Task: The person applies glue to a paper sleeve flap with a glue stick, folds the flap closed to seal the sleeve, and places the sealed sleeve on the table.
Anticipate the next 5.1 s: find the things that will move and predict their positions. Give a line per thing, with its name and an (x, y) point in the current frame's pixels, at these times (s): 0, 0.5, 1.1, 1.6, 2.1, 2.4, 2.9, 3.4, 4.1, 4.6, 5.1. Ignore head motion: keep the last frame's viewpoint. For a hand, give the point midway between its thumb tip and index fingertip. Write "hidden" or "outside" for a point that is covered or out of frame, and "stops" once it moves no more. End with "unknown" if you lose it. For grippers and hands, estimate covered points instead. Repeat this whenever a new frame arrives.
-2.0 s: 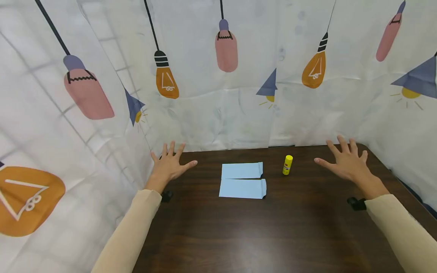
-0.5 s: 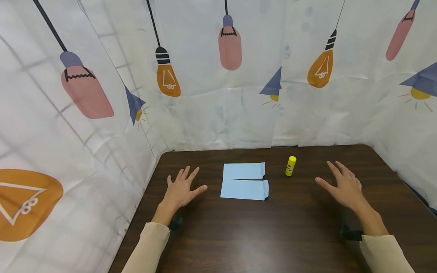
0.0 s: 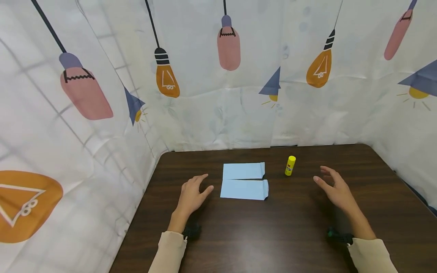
yellow glue stick: (290, 167) (290, 167) (290, 167) (290, 167) (290, 167) (290, 166) (289, 167) (289, 167) (284, 165) stops
yellow glue stick cap: (292, 159) (292, 159) (292, 159) (292, 159) (292, 159) (292, 159) (291, 159) (293, 158) (288, 155) (287, 155) (284, 155)
left hand: (203, 182) (210, 178) (218, 175) (223, 177) (228, 185) (230, 188) (232, 191) stops
right hand: (315, 173) (305, 173) (295, 170) (289, 168) (286, 167) (285, 168) (284, 169) (284, 168) (279, 166) stops

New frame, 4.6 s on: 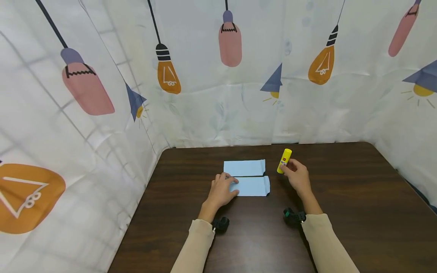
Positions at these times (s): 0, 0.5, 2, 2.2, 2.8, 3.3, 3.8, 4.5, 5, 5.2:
yellow glue stick: (283, 162) (282, 163) (264, 166) (263, 167) (260, 171) (256, 177) (256, 176) (257, 173) stops
yellow glue stick cap: (287, 152) (285, 152) (258, 158) (256, 160) (251, 167) (246, 174) stops
left hand: (232, 188) (232, 188) (234, 179) (235, 176) (238, 174) stops
right hand: (278, 163) (276, 163) (260, 169) (259, 171) (255, 174) (251, 179) (251, 179) (255, 175) stops

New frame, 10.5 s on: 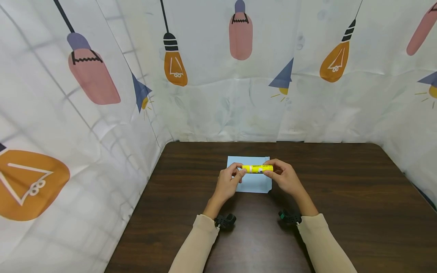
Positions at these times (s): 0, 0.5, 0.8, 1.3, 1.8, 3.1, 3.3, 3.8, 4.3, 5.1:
yellow glue stick: (261, 169) (262, 169) (261, 169) (261, 169) (261, 169) (265, 166) (265, 166) (267, 165) (270, 164) (272, 163)
yellow glue stick cap: (246, 168) (247, 168) (246, 169) (246, 169) (245, 168) (241, 167) (241, 167) (238, 166) (233, 165) (220, 164)
left hand: (240, 169) (243, 170) (243, 171) (242, 171) (241, 170) (237, 169) (236, 169) (233, 168) (228, 166) (215, 165)
right hand: (258, 170) (260, 170) (259, 170) (259, 170) (259, 170) (264, 168) (264, 168) (266, 167) (269, 166) (272, 165)

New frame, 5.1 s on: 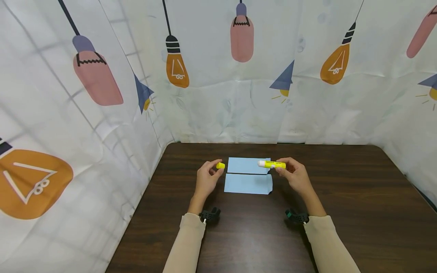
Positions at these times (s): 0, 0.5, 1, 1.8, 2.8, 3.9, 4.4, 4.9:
yellow glue stick: (273, 165) (276, 164) (275, 164) (275, 164) (270, 165) (266, 164) (263, 166) (259, 169)
yellow glue stick cap: (221, 165) (211, 169) (207, 173) stops
left hand: (216, 166) (207, 169) (203, 173) (201, 175) (198, 167) (227, 165) (237, 170) (241, 170)
right hand: (272, 166) (275, 165) (274, 166) (274, 166) (269, 167) (265, 166) (261, 168) (258, 171)

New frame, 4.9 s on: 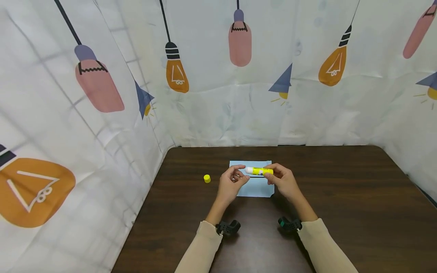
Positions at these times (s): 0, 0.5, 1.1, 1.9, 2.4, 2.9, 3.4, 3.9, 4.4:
yellow glue stick: (260, 171) (257, 174) (255, 174) (253, 173) stops

